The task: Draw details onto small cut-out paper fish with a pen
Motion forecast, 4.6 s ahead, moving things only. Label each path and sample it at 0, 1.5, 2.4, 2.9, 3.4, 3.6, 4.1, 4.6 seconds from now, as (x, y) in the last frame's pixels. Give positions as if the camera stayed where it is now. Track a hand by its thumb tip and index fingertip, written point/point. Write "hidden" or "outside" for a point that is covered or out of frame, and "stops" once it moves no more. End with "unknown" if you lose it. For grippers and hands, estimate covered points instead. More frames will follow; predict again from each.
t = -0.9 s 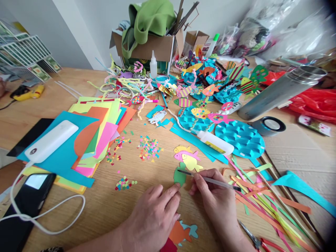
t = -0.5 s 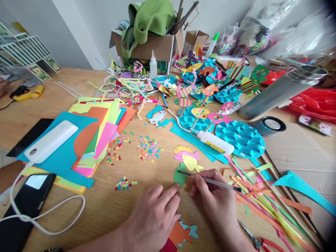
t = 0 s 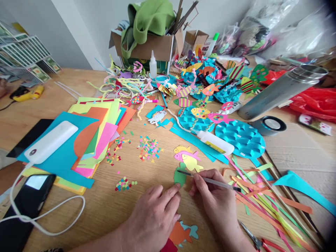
left hand: (178, 213)/(182, 196) (177, 211)/(182, 196) (177, 212)/(182, 196) (178, 212)/(182, 196) (178, 212)/(182, 195) (178, 212)/(182, 196) (177, 209)/(182, 197) (179, 207)/(180, 198)
right hand: (194, 173)/(197, 180) (193, 174)/(197, 183) (193, 174)/(197, 184) (192, 175)/(196, 186) (193, 176)/(196, 187) (192, 177)/(195, 188) (201, 175)/(203, 180) (203, 175)/(206, 178)

